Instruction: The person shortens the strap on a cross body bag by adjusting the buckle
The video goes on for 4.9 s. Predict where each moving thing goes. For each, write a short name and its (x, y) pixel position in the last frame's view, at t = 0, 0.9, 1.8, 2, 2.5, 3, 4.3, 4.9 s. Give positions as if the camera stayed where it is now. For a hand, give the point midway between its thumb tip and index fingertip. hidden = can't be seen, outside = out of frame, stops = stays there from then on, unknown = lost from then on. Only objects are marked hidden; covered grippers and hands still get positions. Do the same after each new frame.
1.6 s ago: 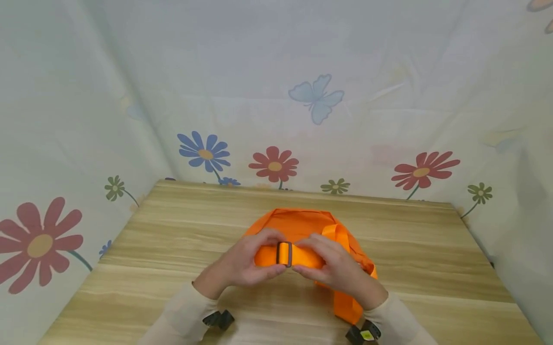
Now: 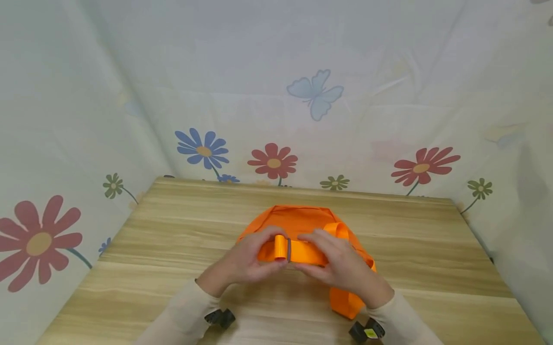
left hand: (282, 248) (275, 246) (283, 251) (282, 255) (274, 255) (254, 252) (282, 254) (281, 250)
right hand: (290, 252) (295, 251) (285, 256) (286, 255) (288, 255) (295, 252) (292, 252) (302, 251)

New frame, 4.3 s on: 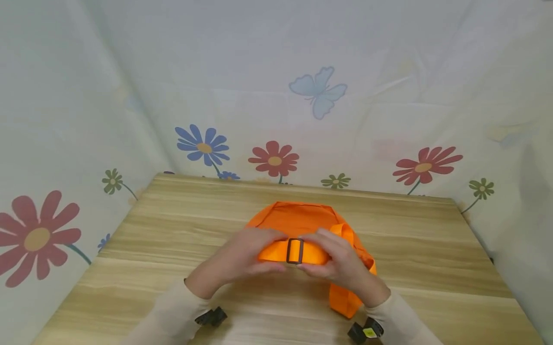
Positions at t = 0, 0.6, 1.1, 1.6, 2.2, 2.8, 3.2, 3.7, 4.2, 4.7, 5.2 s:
left hand: (282, 252) (282, 248) (283, 247) (285, 247) (279, 247) (276, 242) (278, 245) (283, 250) (278, 247) (275, 249) (277, 251)

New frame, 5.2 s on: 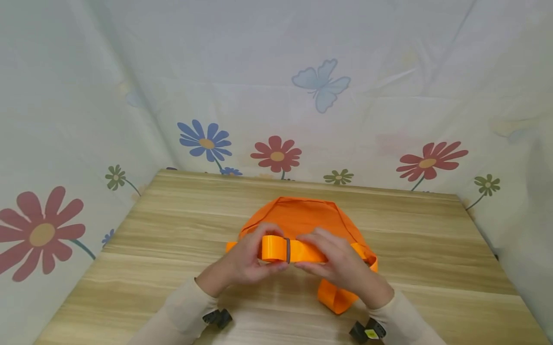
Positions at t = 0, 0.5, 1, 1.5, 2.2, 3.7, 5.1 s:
left hand: (279, 248) (282, 250) (284, 255) (272, 250) (248, 249) (287, 249) (286, 246)

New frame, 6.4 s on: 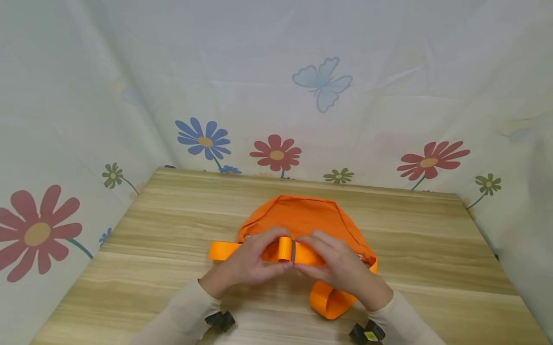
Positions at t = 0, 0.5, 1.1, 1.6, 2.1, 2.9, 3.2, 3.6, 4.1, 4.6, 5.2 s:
left hand: (287, 250) (279, 248) (281, 250) (284, 252) (280, 248) (279, 250) (279, 250) (281, 251) (282, 255) (279, 254) (257, 247)
right hand: (288, 254) (298, 254) (294, 254) (288, 256) (296, 252) (292, 251) (294, 250) (289, 252) (287, 253) (290, 253) (296, 246)

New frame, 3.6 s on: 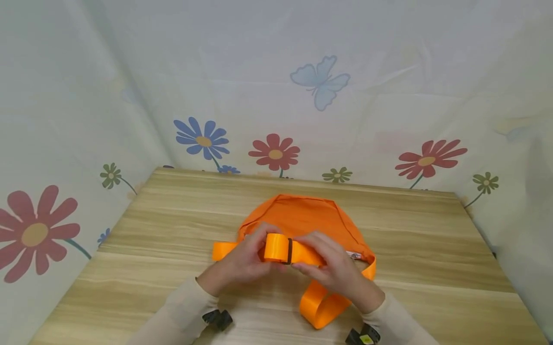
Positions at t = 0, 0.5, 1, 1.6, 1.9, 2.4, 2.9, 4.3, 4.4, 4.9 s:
left hand: (279, 250) (281, 254) (277, 253) (256, 246) (241, 246) (226, 248) (279, 247) (277, 243) stops
right hand: (288, 251) (285, 252) (289, 252) (295, 245) (298, 245) (299, 244) (295, 244) (303, 247) (302, 247) (297, 248)

